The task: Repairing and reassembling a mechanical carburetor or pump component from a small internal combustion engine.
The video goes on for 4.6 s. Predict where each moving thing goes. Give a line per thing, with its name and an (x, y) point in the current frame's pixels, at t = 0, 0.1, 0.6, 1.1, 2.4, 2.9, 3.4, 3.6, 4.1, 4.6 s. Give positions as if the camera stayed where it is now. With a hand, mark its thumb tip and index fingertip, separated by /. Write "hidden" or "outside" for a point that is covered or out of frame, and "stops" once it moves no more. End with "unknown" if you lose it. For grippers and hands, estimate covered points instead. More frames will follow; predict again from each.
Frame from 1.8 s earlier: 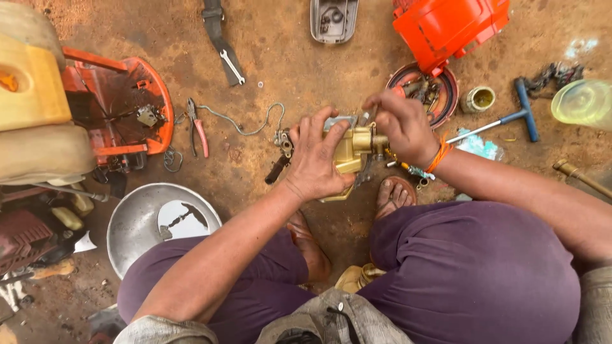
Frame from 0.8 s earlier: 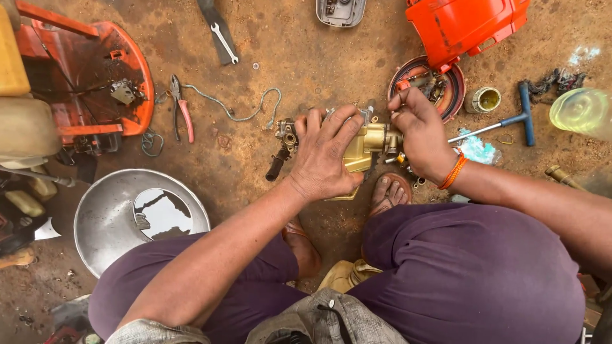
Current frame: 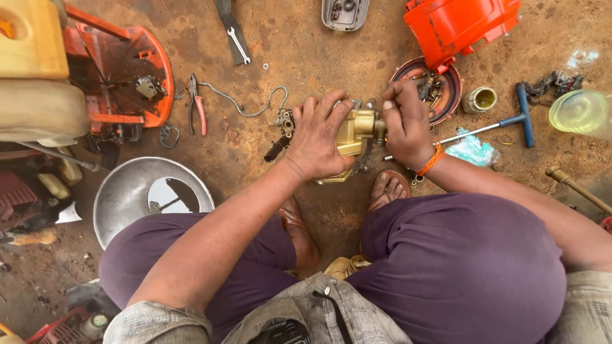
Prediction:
gold pump body: (331, 135) (336, 136) (349, 127) (331, 120) (318, 143) (324, 134) stops
brass flanged pump head fitting: (382, 127) (383, 125) (394, 116) (387, 120) outside outside (479, 342) (459, 304) (383, 256) (401, 212)
left hand: (347, 159)/(351, 106) (349, 159)/(352, 106) (362, 158)/(354, 95) (346, 155)/(348, 97) (335, 157)/(348, 101) (380, 172)/(379, 94) (445, 305)/(476, 267) (429, 286)/(473, 265) (362, 247)/(394, 224) (392, 206)/(402, 180)
right hand: (389, 104)/(388, 99) (393, 101)/(391, 94) (381, 112)/(377, 97) (367, 131)/(375, 112) outside outside outside (439, 315)/(472, 318) (520, 198)/(565, 168) (507, 104)/(503, 84)

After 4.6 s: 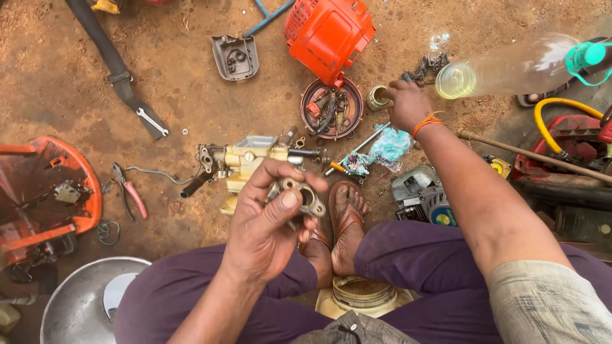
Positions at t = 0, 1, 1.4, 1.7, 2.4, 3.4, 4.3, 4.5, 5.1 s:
brass flanged pump head fitting: (301, 199) (331, 225) (337, 268) (337, 272) (332, 251) (309, 231) (317, 236) (351, 265) (314, 234)
left hand: (290, 195)/(295, 175) (331, 223)/(345, 205) (344, 264)/(360, 248) (343, 271)/(359, 254) (340, 254)/(351, 237) (322, 230)/(324, 212) (333, 238)/(338, 224) (343, 264)/(343, 246) (310, 234)/(315, 213)
right hand: (392, 108)/(381, 95) (397, 198)/(386, 191) (389, 256)/(360, 268) (383, 263)/(357, 276) (373, 256)/(344, 257) (360, 257)/(335, 232) (360, 239)/(335, 238) (355, 264)/(333, 233) (353, 257)/(325, 235)

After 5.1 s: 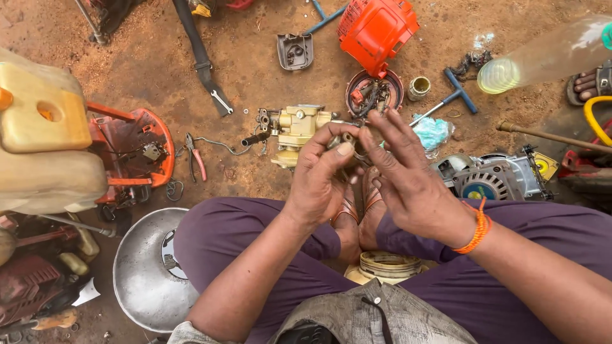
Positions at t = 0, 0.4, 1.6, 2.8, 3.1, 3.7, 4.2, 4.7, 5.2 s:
brass flanged pump head fitting: (348, 151) (343, 154) (355, 161) (356, 156) (351, 166) (350, 170) (351, 163) (351, 159) (392, 152)
left hand: (345, 148)/(352, 133) (339, 147)/(350, 139) (337, 140)/(357, 135) (330, 120)/(358, 137) (326, 120)/(347, 143) (337, 122)/(351, 145) (330, 116)/(350, 139) (316, 110)/(342, 135) (372, 170)/(378, 132)
right hand: (381, 179)/(358, 139) (386, 178)/(356, 154) (364, 183)/(376, 145) (353, 185)/(385, 155) (342, 194)/(380, 165) (335, 203)/(384, 177) (337, 197)/(383, 173) (340, 190)/(384, 165) (400, 178)/(412, 146)

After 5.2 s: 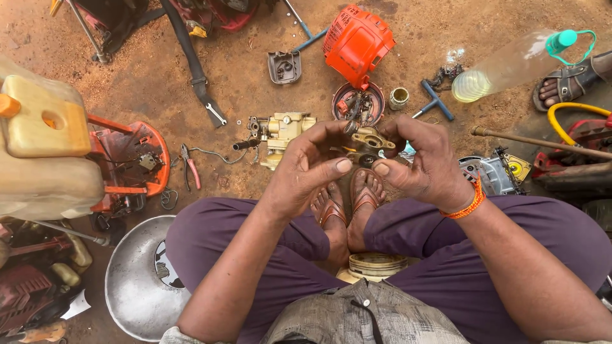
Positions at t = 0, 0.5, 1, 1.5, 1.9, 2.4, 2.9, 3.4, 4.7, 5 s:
brass flanged pump head fitting: (365, 147) (364, 156) (343, 136) (350, 143) (355, 141) (384, 151) (341, 124) (329, 126) stops
left hand: (346, 164)/(352, 129) (351, 174)/(352, 144) (347, 163)/(328, 132) (353, 174)/(322, 133) (360, 172)/(330, 135) (367, 179)/(351, 137) (306, 116)/(269, 100) (307, 112)/(275, 106) (292, 110)/(278, 116) (293, 109)/(278, 115)
right hand: (373, 170)/(385, 142) (376, 179)/(382, 155) (518, 157)/(429, 167) (540, 143)/(435, 182) (462, 125)/(419, 138) (380, 126)/(378, 122) (336, 114)/(337, 108) (324, 118)/(330, 107) (329, 90)/(318, 101) (319, 100)/(315, 103)

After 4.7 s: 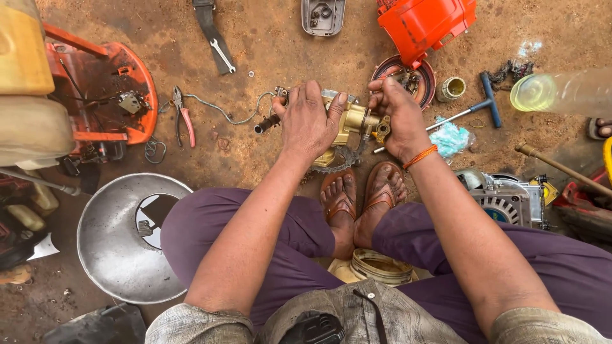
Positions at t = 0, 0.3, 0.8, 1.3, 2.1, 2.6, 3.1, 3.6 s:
brass flanged pump head fitting: (379, 124) (378, 124) (377, 128) (379, 128) (377, 128) (416, 124) (384, 129) (379, 133)
left hand: (343, 96)/(320, 96) (344, 96)/(321, 95) (345, 95)/(323, 95) (347, 96)/(323, 93) (346, 96)/(322, 97) (334, 86)/(313, 91) (347, 95)/(322, 95) (349, 99)/(324, 97)
right hand: (394, 78)/(374, 87) (377, 87)/(369, 88) (367, 108)/(370, 95) (370, 108)/(372, 100) (361, 129)/(360, 115) (398, 132)/(405, 119) (365, 136)/(375, 120) (398, 98)/(378, 118)

